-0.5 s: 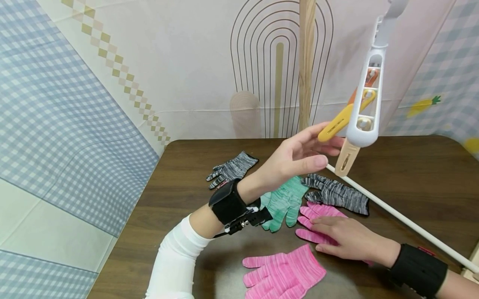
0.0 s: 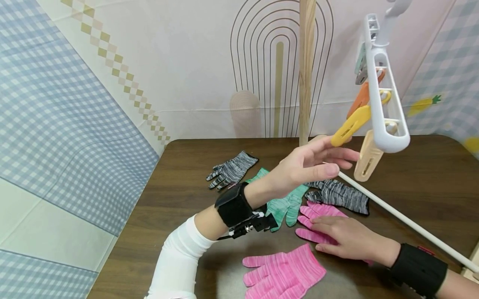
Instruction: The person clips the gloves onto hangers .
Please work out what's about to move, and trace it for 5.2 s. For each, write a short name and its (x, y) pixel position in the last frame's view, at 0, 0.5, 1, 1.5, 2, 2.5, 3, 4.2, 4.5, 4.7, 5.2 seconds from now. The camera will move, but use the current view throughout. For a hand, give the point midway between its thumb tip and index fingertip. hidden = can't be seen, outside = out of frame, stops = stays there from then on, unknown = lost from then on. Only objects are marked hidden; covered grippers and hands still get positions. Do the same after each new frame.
white clip hanger with coloured pegs: (379, 65) (382, 67) (379, 67) (377, 66) (371, 65) (369, 63) (363, 61) (321, 51) (313, 50) stops
left hand: (343, 155) (374, 169) (388, 170) (379, 152) (361, 141) (332, 127) (308, 118) (266, 108) stops

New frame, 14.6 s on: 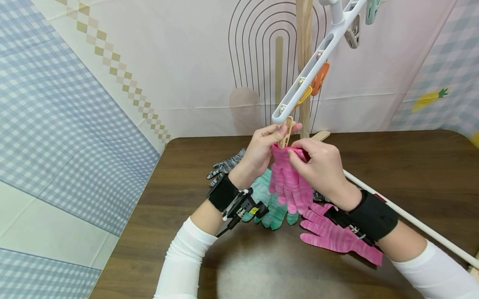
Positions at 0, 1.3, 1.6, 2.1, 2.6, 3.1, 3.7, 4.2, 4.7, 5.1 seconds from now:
white clip hanger with coloured pegs: (330, 40) (331, 40) (330, 40) (328, 40) (328, 40) (327, 42) (326, 42) (324, 43) stops
pink knit glove: (290, 178) (282, 179) (284, 177) (282, 174) (283, 173) (282, 169) (284, 165) (280, 161) (268, 158) (270, 162)
left hand: (292, 125) (293, 124) (290, 124) (287, 123) (286, 123) (281, 125) (276, 125) (269, 126) (265, 125) (261, 125)
right hand: (294, 150) (291, 148) (288, 149) (287, 151) (289, 156) (291, 162) (302, 169) (311, 173) (316, 178) (322, 182)

